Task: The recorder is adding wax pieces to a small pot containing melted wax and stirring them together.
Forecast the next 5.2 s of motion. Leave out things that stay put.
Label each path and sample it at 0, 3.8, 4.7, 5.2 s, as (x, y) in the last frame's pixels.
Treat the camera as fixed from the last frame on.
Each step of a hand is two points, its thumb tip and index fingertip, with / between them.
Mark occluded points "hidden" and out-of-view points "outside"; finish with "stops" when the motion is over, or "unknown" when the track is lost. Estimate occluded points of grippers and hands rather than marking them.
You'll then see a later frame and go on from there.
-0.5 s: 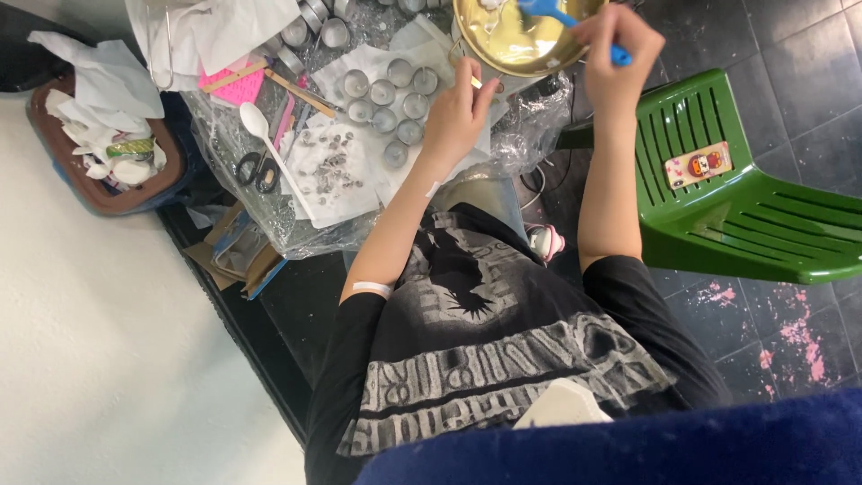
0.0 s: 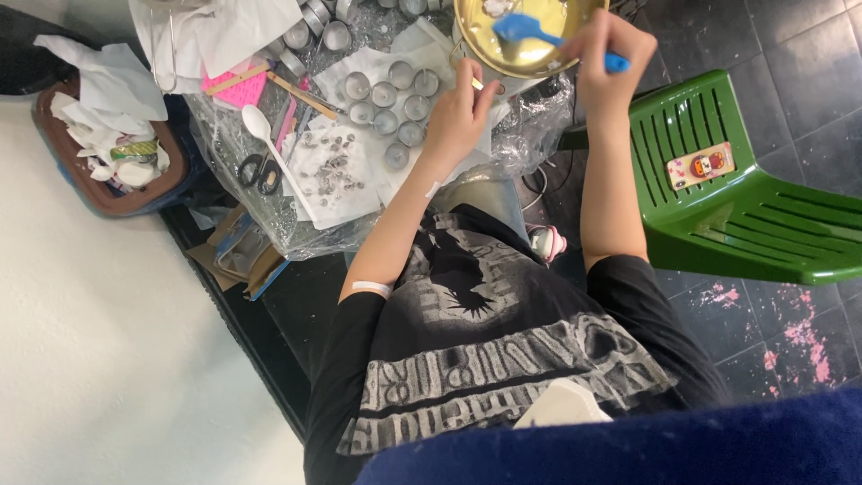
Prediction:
blue silicone spatula: (559, 42) outside (607, 37) (565, 53)
left hand: (496, 85)/(477, 81) (476, 73)/(449, 34) (482, 81)/(452, 39) (485, 83)/(453, 40)
right hand: (611, 12)/(579, 49) outside (663, 12)/(634, 34) (600, 46)/(585, 70)

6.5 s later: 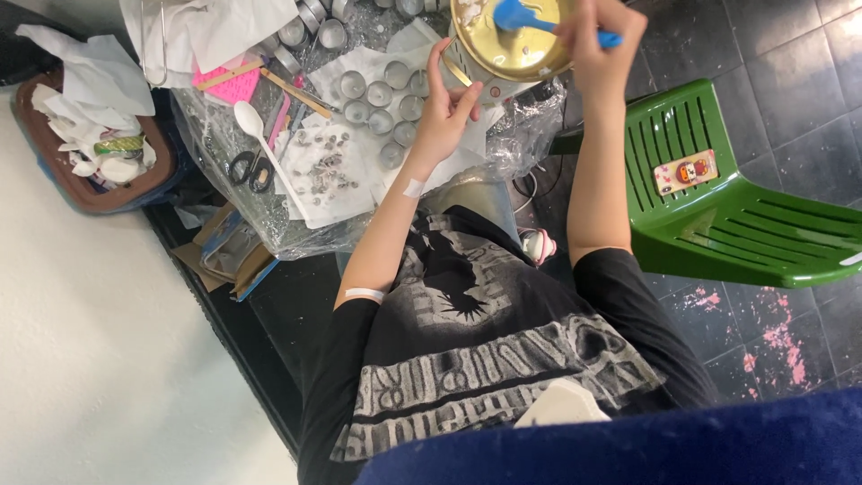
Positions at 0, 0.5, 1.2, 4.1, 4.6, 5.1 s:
blue silicone spatula: (555, 27) (575, 45) (598, 39) hidden hidden (540, 10)
right hand: outside/(563, 32) (609, 6)/(586, 46) (634, 0)/(612, 38) unknown

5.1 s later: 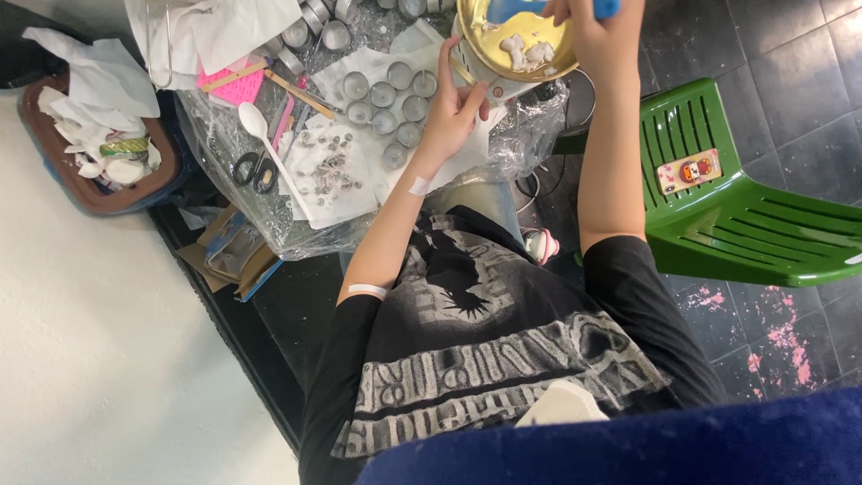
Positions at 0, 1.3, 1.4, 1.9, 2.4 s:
blue silicone spatula: (544, 7) (599, 62) (610, 62) (619, 44) (572, 36)
left hand: (484, 84)/(454, 36) (479, 91)/(475, 72) stops
right hand: outside/(566, 13) (656, 38)/(614, 72) (675, 37)/(625, 72) (667, 18)/(632, 50) (622, 19)/(595, 48)

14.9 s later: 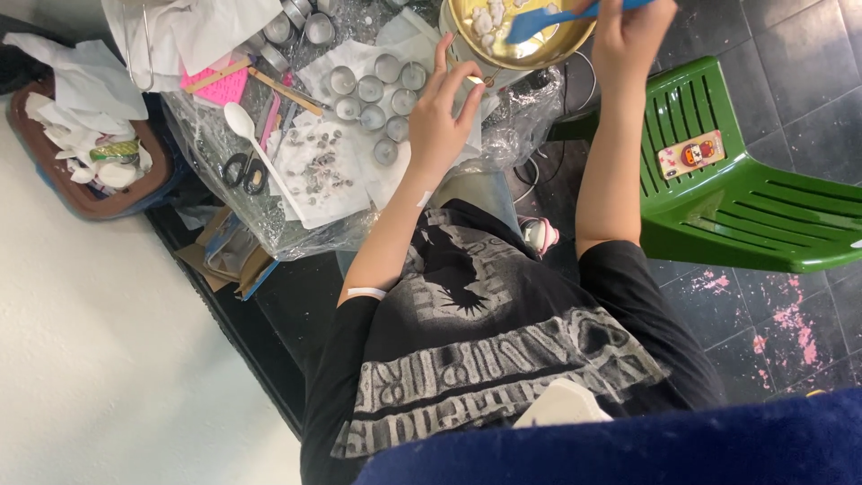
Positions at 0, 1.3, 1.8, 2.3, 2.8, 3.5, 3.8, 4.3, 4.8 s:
blue silicone spatula: hidden (598, 28) (559, 24) (585, 33) (606, 11) (600, 32) (570, 33) (603, 29) (636, 33)
left hand: (481, 86)/(478, 71) (480, 84)/(478, 72) (479, 86)/(476, 73) (479, 87)/(476, 72) (480, 88)/(477, 77) (482, 86)/(477, 75) (482, 87)/(476, 76) (485, 90)/(479, 74) (534, 118)/(546, 90)

